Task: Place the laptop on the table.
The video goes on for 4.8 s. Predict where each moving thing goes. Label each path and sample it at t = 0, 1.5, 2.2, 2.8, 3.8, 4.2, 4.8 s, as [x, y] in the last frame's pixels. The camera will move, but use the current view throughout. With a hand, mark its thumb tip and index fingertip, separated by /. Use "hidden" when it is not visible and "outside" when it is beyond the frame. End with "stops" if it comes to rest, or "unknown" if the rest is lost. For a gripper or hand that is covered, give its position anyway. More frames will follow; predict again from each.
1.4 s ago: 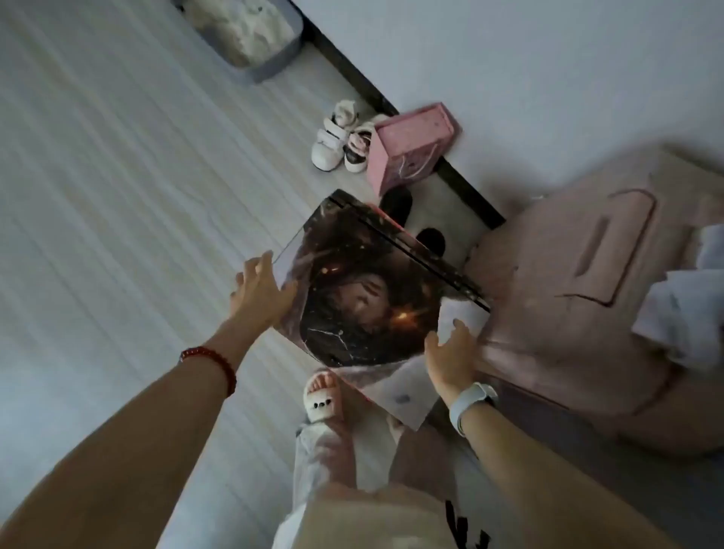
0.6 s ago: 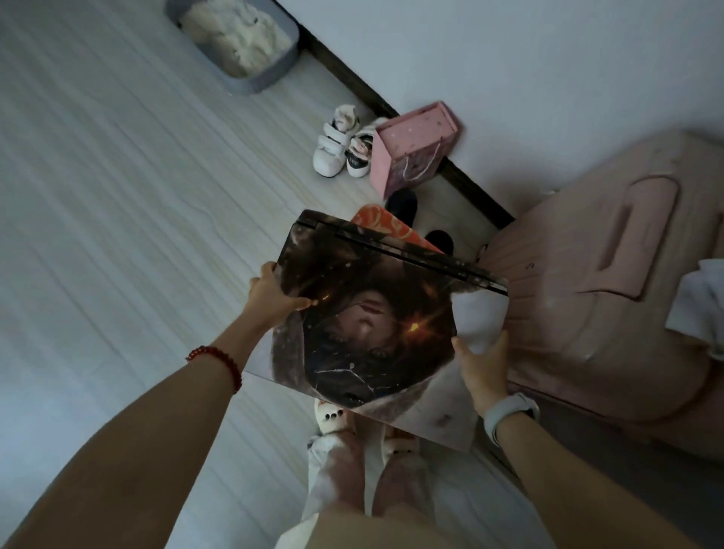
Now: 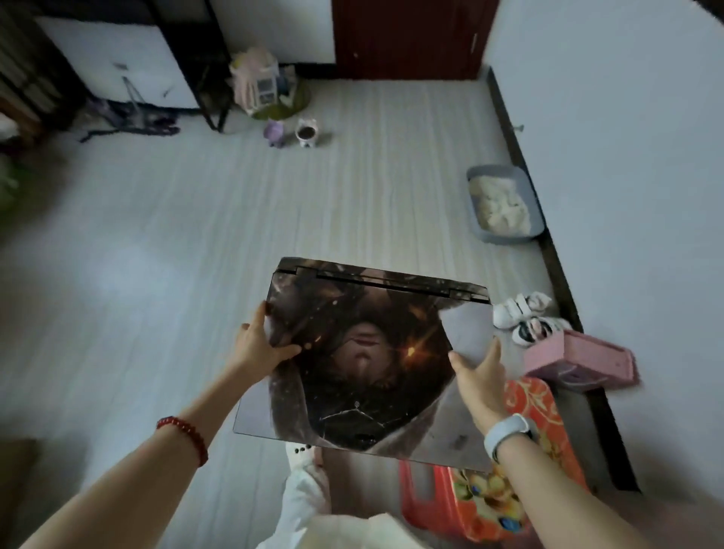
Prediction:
laptop with printed portrait lid: [371, 360] outside outside outside outside outside outside
left hand: [300, 349]/[267, 303] outside outside outside outside outside outside
right hand: [451, 352]/[494, 335] outside outside outside outside outside outside

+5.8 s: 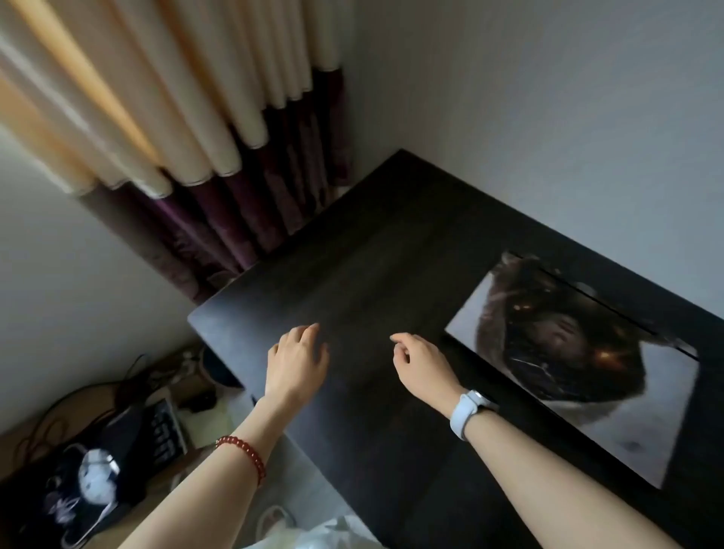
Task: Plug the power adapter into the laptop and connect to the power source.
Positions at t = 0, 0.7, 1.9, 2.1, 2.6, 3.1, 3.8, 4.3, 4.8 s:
black power adapter with cable: hidden outside [50, 432] [32, 448] [13, 480] outside outside outside outside
left hand: [323, 342]/[316, 321] outside [29, 477]/[11, 481] [19, 488]/[10, 488] [4, 508]/outside outside outside unknown
right hand: [398, 346]/[391, 335] [66, 474]/[73, 470] [69, 421]/[68, 416] [32, 432]/[18, 422] [3, 474]/[10, 471] outside outside outside outside

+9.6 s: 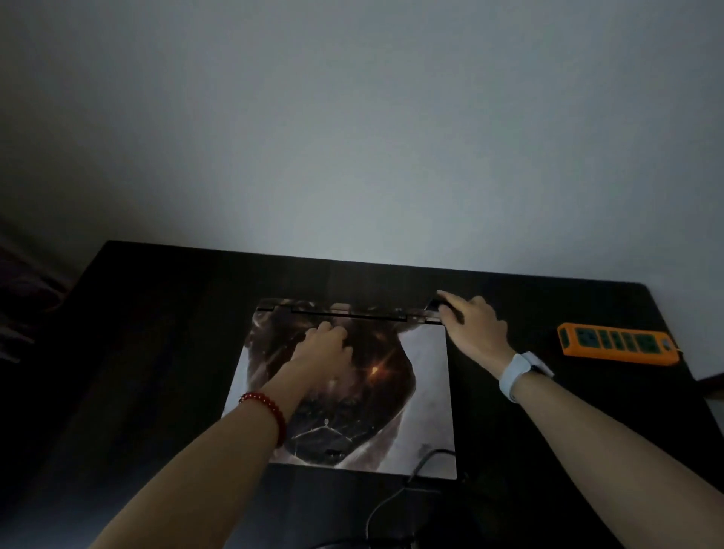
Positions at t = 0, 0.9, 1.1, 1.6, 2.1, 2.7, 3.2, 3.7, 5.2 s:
black power adapter with cable: [436, 532] [394, 312] [391, 312] [389, 313] [389, 314] outside outside outside [625, 377]
left hand: [349, 347]/[343, 336] [370, 307]/[368, 310] [369, 306]/[366, 311] [371, 304]/[372, 295] [372, 303]/[371, 298] [369, 341]/[364, 319] [379, 540]/[379, 503] [346, 532]/[352, 527] [499, 444]/[479, 425]
right hand: [441, 305]/[437, 291] [396, 297]/[393, 295] [394, 296]/[390, 297] [392, 297]/[387, 299] [395, 299]/[389, 300] [435, 338]/[427, 322] outside outside [638, 426]/[650, 378]

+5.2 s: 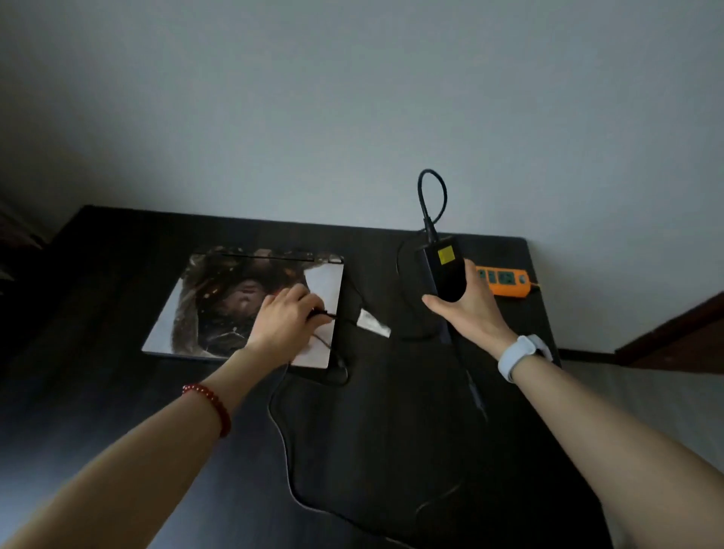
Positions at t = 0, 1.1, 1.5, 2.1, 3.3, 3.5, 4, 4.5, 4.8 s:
black power adapter with cable: [446, 277] [429, 189] [402, 244] [400, 243] [413, 250] stops
left hand: [328, 311]/[321, 303] [326, 218]/[320, 203] [345, 231]/[336, 203] [376, 221]/[366, 211] [365, 348]/[380, 333] [367, 301]/[380, 288] [378, 228]/[388, 217] [429, 272]/[442, 257] [439, 282]/[455, 271]
right hand: [423, 295]/[444, 267] [431, 202]/[416, 159] [411, 253]/[394, 221] [397, 245]/[391, 229] [493, 274]/[497, 272] [494, 267]/[500, 266] [497, 221]/[490, 218] [503, 229]/[498, 228] [515, 235]/[524, 225]

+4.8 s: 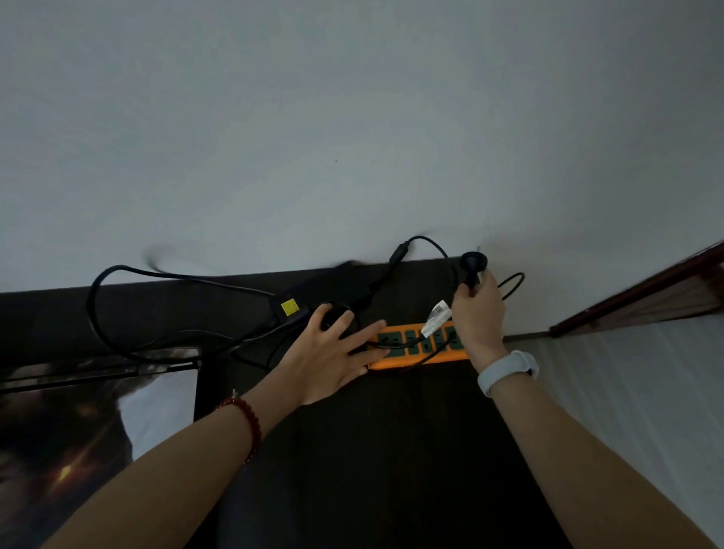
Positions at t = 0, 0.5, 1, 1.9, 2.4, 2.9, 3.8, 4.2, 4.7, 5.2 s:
black power adapter with cable: [320, 294] [322, 294] [321, 293] [323, 294] [326, 295] [311, 298] [318, 302] [312, 294] [319, 295] [315, 333]
orange power strip: [424, 344] [426, 336] [423, 336] [423, 336] [423, 336] [427, 337] [424, 341] [424, 310] [433, 316] [448, 362]
left hand: [363, 372]/[386, 349] [350, 354]/[367, 336] [349, 367]/[351, 353] [329, 297]/[323, 297] [327, 295]/[319, 294] [311, 322]/[312, 278] [310, 358]/[314, 291] [322, 356]/[329, 304] [326, 341]/[318, 274] [154, 539]/[145, 490]
right hand: [463, 282]/[474, 261] [460, 291]/[468, 278] [416, 319]/[403, 318] [406, 295]/[398, 297] [402, 297]/[407, 299] [390, 322]/[392, 309] [387, 330]/[388, 323] [392, 313]/[393, 308] [399, 315]/[399, 290] [342, 496]/[326, 477]

